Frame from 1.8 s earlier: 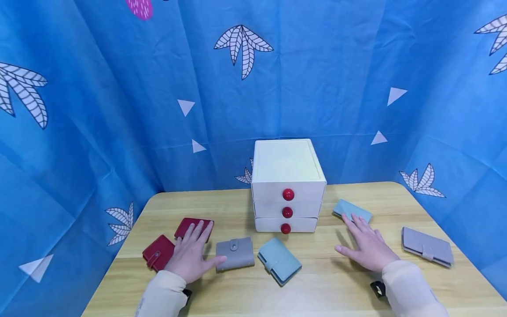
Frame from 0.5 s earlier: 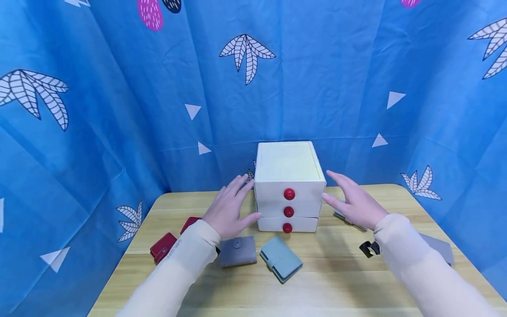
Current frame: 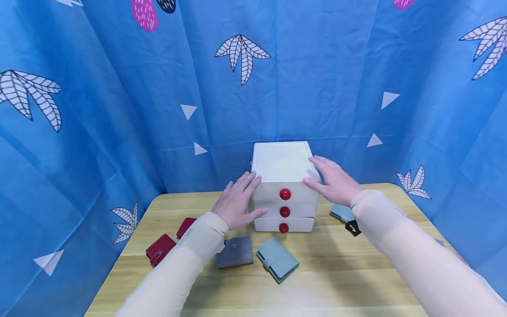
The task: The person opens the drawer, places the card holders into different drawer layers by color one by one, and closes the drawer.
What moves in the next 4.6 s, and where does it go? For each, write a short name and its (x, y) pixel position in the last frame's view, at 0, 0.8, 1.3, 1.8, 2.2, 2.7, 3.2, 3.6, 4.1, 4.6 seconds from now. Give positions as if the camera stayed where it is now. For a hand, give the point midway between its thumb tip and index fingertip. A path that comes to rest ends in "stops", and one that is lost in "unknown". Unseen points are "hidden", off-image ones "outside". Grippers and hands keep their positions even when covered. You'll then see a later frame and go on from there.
left hand: (261, 194) (265, 198) (272, 198) (272, 198) (271, 198) (275, 195) (284, 199) (289, 203) (292, 200) (295, 196)

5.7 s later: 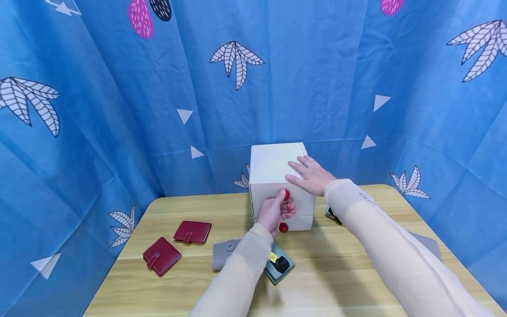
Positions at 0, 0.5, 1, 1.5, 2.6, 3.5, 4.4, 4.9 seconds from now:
white drawer with red knob: (284, 194) (285, 194) (285, 197) (286, 198) (287, 206) (287, 211) (289, 216) (290, 216)
left hand: (287, 195) (287, 196) (287, 202) (288, 204) (292, 222) (292, 238) (292, 250) (296, 250)

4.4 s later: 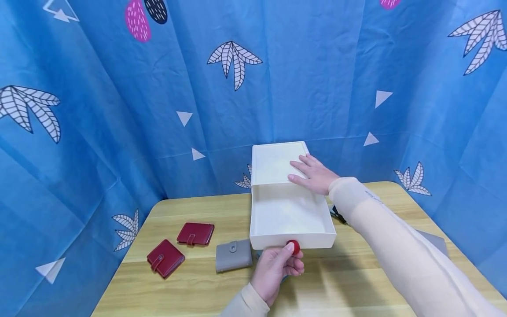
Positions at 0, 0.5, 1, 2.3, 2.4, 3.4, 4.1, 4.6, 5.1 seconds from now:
light blue card holder: (286, 265) (286, 265) (286, 265) (286, 265) (282, 262) (279, 265) (273, 281) (261, 289) (253, 289)
left hand: (296, 252) (300, 251) (299, 251) (281, 253) (283, 253) (279, 259) (273, 281) (261, 291) (255, 292)

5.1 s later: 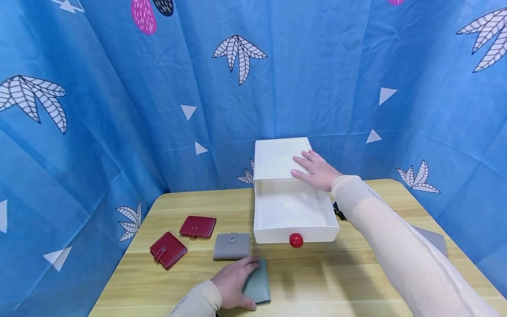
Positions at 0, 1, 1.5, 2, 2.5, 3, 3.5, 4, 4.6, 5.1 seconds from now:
light blue card holder: (256, 283) (243, 279) (234, 280) (231, 280) stops
left hand: (256, 287) (244, 284) (235, 284) (230, 277) (217, 265) (220, 272) (221, 276) (220, 277) (221, 271) (222, 269)

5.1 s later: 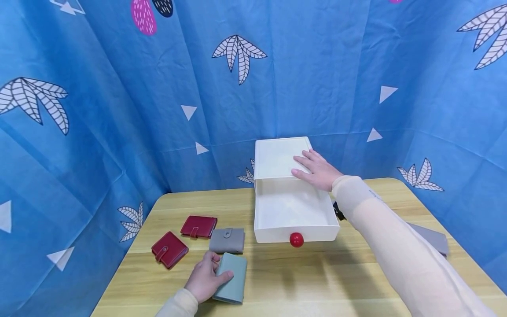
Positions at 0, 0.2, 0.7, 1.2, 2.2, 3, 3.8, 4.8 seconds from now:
light blue card holder: (231, 278) (231, 278) (233, 280) (237, 282) (236, 282) (231, 261) (223, 234) (228, 204)
left hand: (223, 267) (224, 266) (229, 267) (232, 273) (229, 272) (220, 258) (210, 234) (213, 205)

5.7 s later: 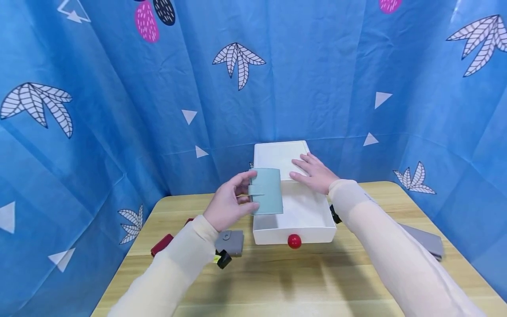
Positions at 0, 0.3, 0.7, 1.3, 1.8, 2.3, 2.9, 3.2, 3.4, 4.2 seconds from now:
light blue card holder: (265, 191) (277, 193) (286, 201) (290, 205) (292, 206) (297, 207) (309, 209) (313, 211) (315, 212) (315, 215)
left hand: (255, 189) (267, 189) (280, 195) (284, 196) (284, 198) (288, 200) (299, 207) (303, 208) (305, 211) (301, 218)

